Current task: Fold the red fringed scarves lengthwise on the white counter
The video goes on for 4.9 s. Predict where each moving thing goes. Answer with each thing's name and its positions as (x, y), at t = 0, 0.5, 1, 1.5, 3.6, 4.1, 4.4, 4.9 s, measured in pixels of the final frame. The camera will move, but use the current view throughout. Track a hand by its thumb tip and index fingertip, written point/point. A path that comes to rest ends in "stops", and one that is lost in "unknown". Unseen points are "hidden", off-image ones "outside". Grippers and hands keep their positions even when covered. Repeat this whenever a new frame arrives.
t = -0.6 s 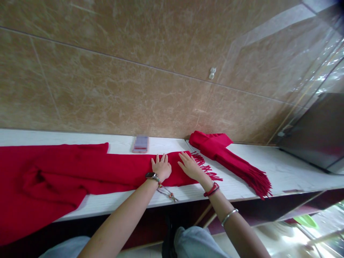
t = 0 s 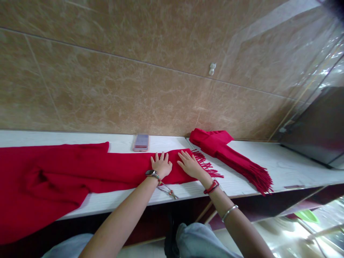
red fringed scarf: (101, 171) (103, 171) (102, 170) (102, 171) (90, 174) stops
right hand: (178, 162)/(177, 155) (181, 156)/(181, 149) (190, 155)/(190, 150) (188, 165)/(185, 161) (122, 183)/(116, 176) (119, 185)/(115, 175) (120, 184)/(114, 177) (119, 184)/(114, 182)

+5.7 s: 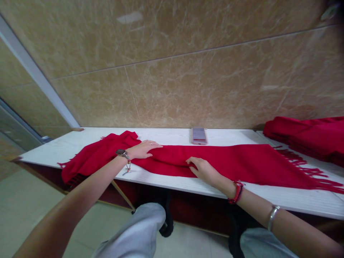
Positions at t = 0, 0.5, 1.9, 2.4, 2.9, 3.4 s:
red fringed scarf: (168, 160) (171, 161) (170, 158) (172, 156) (175, 156) (176, 159)
left hand: (153, 154)/(162, 149) (165, 164)/(170, 162) (169, 170)/(173, 170) (169, 163)/(172, 166) (175, 170)/(179, 169) (172, 166)/(177, 165)
right hand: (191, 167)/(186, 165) (188, 172)/(181, 165) (190, 176)/(186, 173) (201, 170)/(197, 170) (210, 171)/(209, 175) (194, 178)/(188, 172)

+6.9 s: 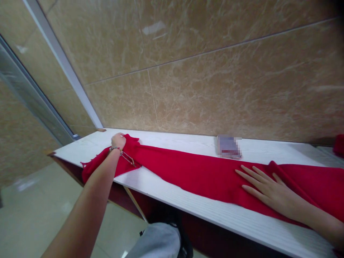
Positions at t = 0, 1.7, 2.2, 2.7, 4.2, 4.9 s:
red fringed scarf: (177, 168) (191, 166) (193, 171) (189, 171) (269, 174) (250, 172)
left hand: (123, 138)/(123, 137) (194, 182)/(211, 178) (198, 161)/(201, 156) (203, 161)/(202, 154) outside outside
right hand: (246, 191)/(234, 177) (317, 200)/(297, 189) (228, 202)/(217, 187) (244, 195)/(230, 188) outside outside

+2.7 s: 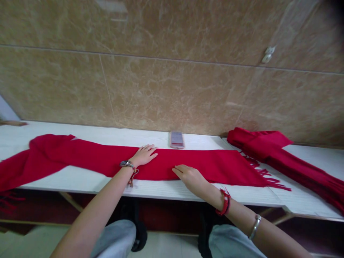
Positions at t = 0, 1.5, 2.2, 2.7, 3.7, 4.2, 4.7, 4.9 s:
red fringed scarf: (142, 165) (194, 157) (187, 158) (184, 158) (164, 157) (163, 157) (154, 156) (151, 155)
left hand: (156, 155)/(157, 149) (229, 126)/(229, 125) (231, 147)/(234, 144) (229, 162)/(226, 154) (219, 159)/(211, 151) (198, 162)/(192, 155) (139, 162)/(141, 145) (125, 170)/(125, 147)
right hand: (180, 174)/(173, 172) (268, 160)/(253, 152) (263, 177)/(248, 168) (236, 157)/(233, 149) (222, 157)/(217, 153) (223, 156)/(220, 151) (166, 170)/(162, 158) (164, 170)/(159, 161)

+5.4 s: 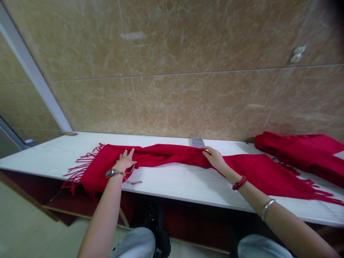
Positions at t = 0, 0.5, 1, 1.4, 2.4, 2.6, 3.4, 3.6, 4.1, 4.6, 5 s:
red fringed scarf: (171, 153) (172, 162) (175, 162) (176, 164) (181, 162) (183, 167) stops
left hand: (135, 161)/(132, 149) (157, 159)/(161, 150) (154, 148)/(156, 149) (154, 161)/(157, 154) (169, 170)/(178, 167) (166, 173)/(175, 174) (179, 167)/(184, 167) (180, 169)/(185, 169) (182, 172)/(187, 172) (188, 180)/(192, 182) (186, 178)/(194, 178)
right hand: (203, 152)/(198, 150) (197, 161)/(192, 153) (209, 163)/(201, 151) (227, 173)/(214, 163) (233, 186)/(224, 180) (237, 186)/(226, 180) (210, 182)/(205, 176) (209, 181)/(204, 176) (221, 179)/(213, 177) (221, 182)/(213, 180) (223, 183)/(212, 181)

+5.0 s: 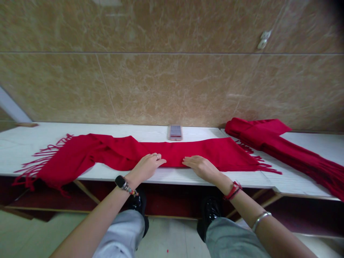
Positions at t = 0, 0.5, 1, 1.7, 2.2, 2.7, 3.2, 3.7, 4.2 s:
left hand: (156, 164)/(165, 164) (166, 164)/(169, 160) (164, 156)/(166, 155) (169, 148)/(169, 144) (173, 150)/(170, 143) (173, 149)/(170, 144) unknown
right hand: (189, 166)/(180, 165) (181, 160)/(175, 154) (172, 154)/(169, 147) (177, 150)/(177, 143) (190, 148)/(194, 143) (197, 147)/(199, 142) (225, 143)/(225, 139) (183, 168)/(178, 163) (179, 165)/(179, 167)

